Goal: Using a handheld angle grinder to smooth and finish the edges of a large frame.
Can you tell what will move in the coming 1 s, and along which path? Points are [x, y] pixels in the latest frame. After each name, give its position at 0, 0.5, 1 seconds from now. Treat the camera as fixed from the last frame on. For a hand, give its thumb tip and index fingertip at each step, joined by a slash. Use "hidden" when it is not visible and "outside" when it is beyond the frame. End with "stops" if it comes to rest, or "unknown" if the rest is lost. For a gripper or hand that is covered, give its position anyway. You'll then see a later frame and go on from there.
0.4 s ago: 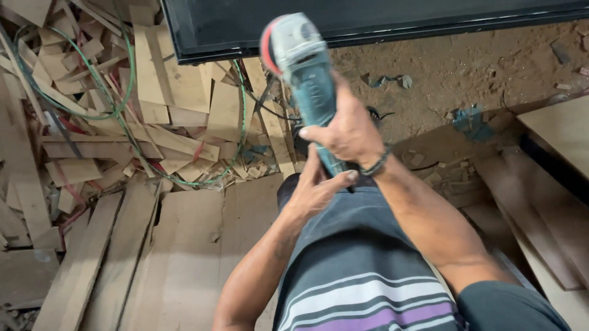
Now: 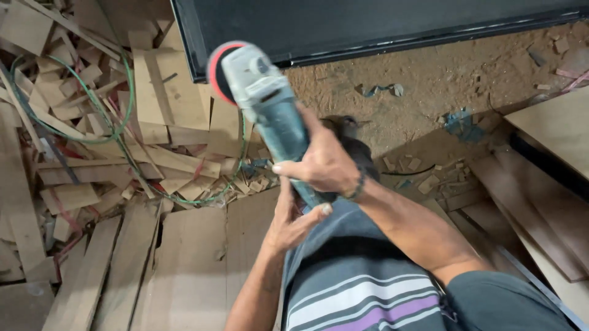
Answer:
teal angle grinder with red disc: [273, 115] [460, 83] [408, 130]
left hand: [335, 206]/[306, 158] [270, 82]/[257, 52] [224, 79]/[227, 77]
right hand: [275, 168]/[284, 101] [435, 127]/[458, 78] [387, 157]/[409, 129]

